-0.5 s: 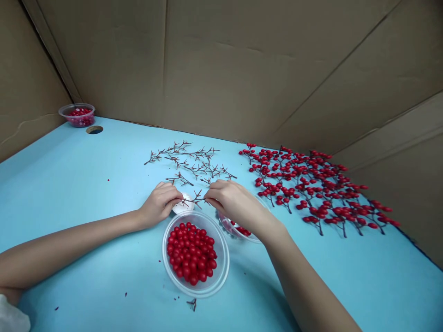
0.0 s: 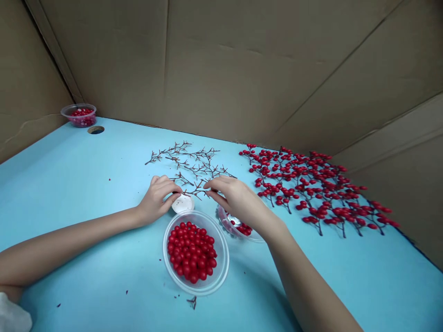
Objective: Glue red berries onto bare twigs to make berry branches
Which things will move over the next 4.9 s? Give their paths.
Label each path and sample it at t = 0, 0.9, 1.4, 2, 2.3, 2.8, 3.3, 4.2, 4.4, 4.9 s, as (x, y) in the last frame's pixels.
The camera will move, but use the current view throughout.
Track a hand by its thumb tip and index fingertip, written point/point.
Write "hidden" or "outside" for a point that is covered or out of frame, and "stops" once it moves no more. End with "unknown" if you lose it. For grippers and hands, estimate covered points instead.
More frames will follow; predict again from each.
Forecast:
brown branching twig: (195, 192) (192, 195) (192, 198) (193, 194) (193, 190) (202, 190) (202, 194) (190, 195) (189, 198) (188, 200)
left hand: (180, 191)/(180, 195) (180, 193)/(176, 201) (175, 194)/(175, 202) (180, 191)/(176, 196) (177, 184)/(177, 191) (189, 196)/(180, 200) (190, 203)/(184, 205) (175, 187)/(178, 195) (174, 190)/(175, 197) (174, 192)/(174, 199)

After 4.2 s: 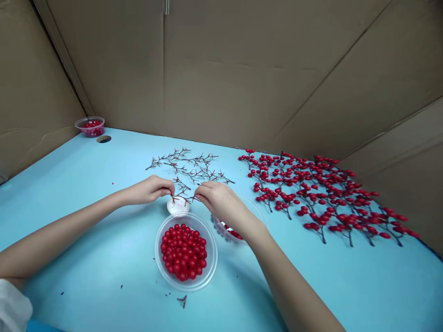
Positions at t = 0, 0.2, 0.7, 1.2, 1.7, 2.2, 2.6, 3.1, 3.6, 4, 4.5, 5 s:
brown branching twig: (183, 197) (183, 200) (182, 202) (179, 198) (180, 201) (181, 201) (180, 198) (186, 201) (189, 206) (183, 194) (180, 201) (179, 200)
left hand: (169, 189)/(172, 197) (169, 192)/(170, 199) (169, 194)/(169, 201) (167, 187)/(170, 192) (169, 191)/(174, 192) (171, 190)/(177, 183) (169, 185)/(176, 177) (181, 198)/(191, 187) (187, 203)/(196, 193) (171, 188)/(185, 178) (166, 191)/(185, 186) (164, 190)/(185, 184)
right hand: (198, 194)/(198, 200) (196, 195)/(195, 200) (195, 195)/(193, 201) (194, 195)/(191, 202) (194, 198)/(192, 205) (195, 198)/(192, 201) (195, 197)/(190, 196) (195, 195)/(192, 194) (196, 197)/(195, 199) (195, 193)/(191, 195) (191, 199)/(189, 203) (191, 199)/(189, 202)

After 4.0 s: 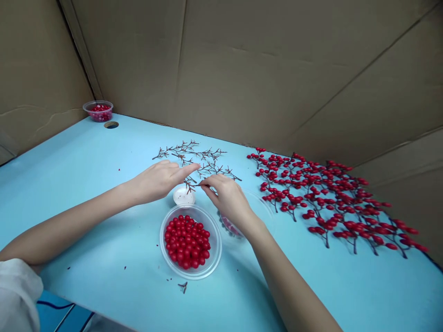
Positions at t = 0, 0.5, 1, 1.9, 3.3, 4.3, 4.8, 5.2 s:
brown branching twig: (191, 186) (187, 193) (187, 191) (186, 191) (185, 196) (184, 194) (183, 190) (184, 187)
left hand: (180, 179)/(195, 169) (175, 181)/(195, 178) (173, 180)/(194, 176) (175, 183)/(194, 175) (172, 193)/(189, 184) (173, 191)/(188, 181) (171, 188)/(188, 177) (172, 183)/(187, 170)
right hand: (203, 186)/(199, 188) (198, 192)/(196, 195) (199, 192)/(196, 195) (200, 188)/(199, 191) (197, 196)/(198, 202) (196, 196)/(196, 202) (197, 190)/(197, 196) (196, 188)/(196, 193)

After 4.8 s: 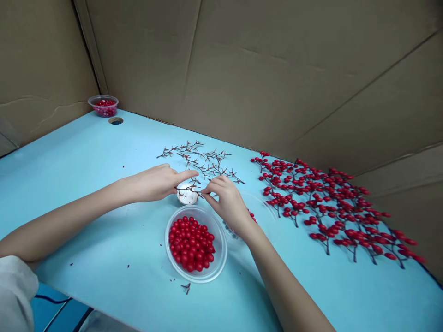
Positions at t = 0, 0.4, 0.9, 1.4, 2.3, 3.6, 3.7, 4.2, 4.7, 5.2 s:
brown branching twig: (189, 191) (190, 188) (190, 182) (185, 184) (185, 181) (181, 191) (181, 191) (190, 179) (181, 199) (179, 203)
left hand: (178, 188)/(196, 178) (179, 183)/(194, 170) (176, 173)/(189, 164) (170, 173)/(184, 168) (174, 171)/(185, 166) (170, 177)/(170, 186) (170, 177)/(170, 185) (171, 179)/(170, 186) (167, 203)/(164, 199) (164, 203)/(167, 206)
right hand: (203, 192)/(203, 198) (203, 190)/(203, 194) (205, 190)/(202, 191) (199, 192)/(194, 195) (195, 190)/(193, 192) (195, 193)/(192, 198) (195, 193)/(192, 198) (206, 186)/(204, 188) (199, 199)/(194, 203) (192, 198)/(188, 204)

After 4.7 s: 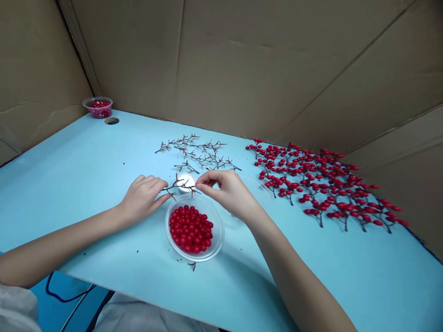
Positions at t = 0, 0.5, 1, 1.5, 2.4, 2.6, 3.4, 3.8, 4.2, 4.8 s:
brown branching twig: (181, 186) (180, 190) (175, 173) (175, 179) (188, 232) (190, 247) (184, 247) (183, 246) (183, 246) (175, 208)
round red berry: hidden hidden hidden hidden (187, 194) (180, 202) (173, 211) (172, 214) (169, 216) (160, 187)
left hand: (169, 192)/(166, 189) (166, 192)/(169, 195) (165, 179)/(166, 191) (164, 181)/(155, 197) (171, 218)/(155, 229) (171, 223)/(152, 232) (168, 224)/(149, 235) (166, 223)/(149, 232) (167, 225)/(149, 231) (160, 196)/(148, 212)
right hand: (198, 184)/(194, 188) (191, 184)/(189, 190) (194, 208)/(196, 215) (188, 210)/(187, 215) (189, 191)/(185, 191) (180, 201)/(175, 200) (175, 211)/(171, 209) (174, 215)/(170, 214) (172, 217)/(167, 217) (192, 207)/(188, 211)

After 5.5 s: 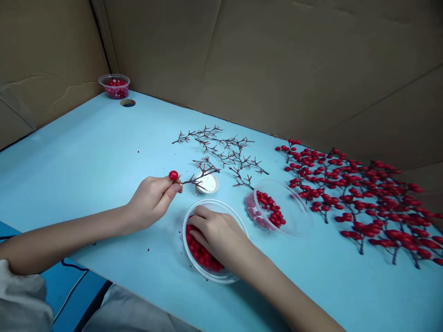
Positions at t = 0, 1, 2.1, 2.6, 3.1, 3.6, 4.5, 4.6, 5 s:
brown branching twig: (197, 178) (207, 206) (197, 207) (196, 207) (196, 207) (195, 206) (214, 219) (215, 224) (220, 245)
round red berry: (174, 175) (187, 206) (194, 222) (191, 218) (192, 219) (191, 217) (186, 199) (186, 201) (189, 218)
round red berry: hidden (198, 217) (198, 227) (194, 227) (196, 227) (194, 225) (185, 212) (183, 216) (186, 236)
left hand: (178, 182)/(180, 194) (184, 208)/(176, 218) (179, 212)/(173, 226) (178, 211)/(175, 226) (178, 211)/(173, 228) (178, 210)/(174, 225) (190, 211)/(171, 223) (190, 215)/(171, 227) (193, 232)/(174, 245)
right hand: (195, 225)/(193, 228) (205, 215)/(201, 219) (205, 221)/(200, 235) (202, 222)/(199, 233) (201, 220)/(198, 231) (198, 220)/(198, 226) (211, 223)/(207, 231) (212, 222)/(211, 229) (210, 222)/(204, 216)

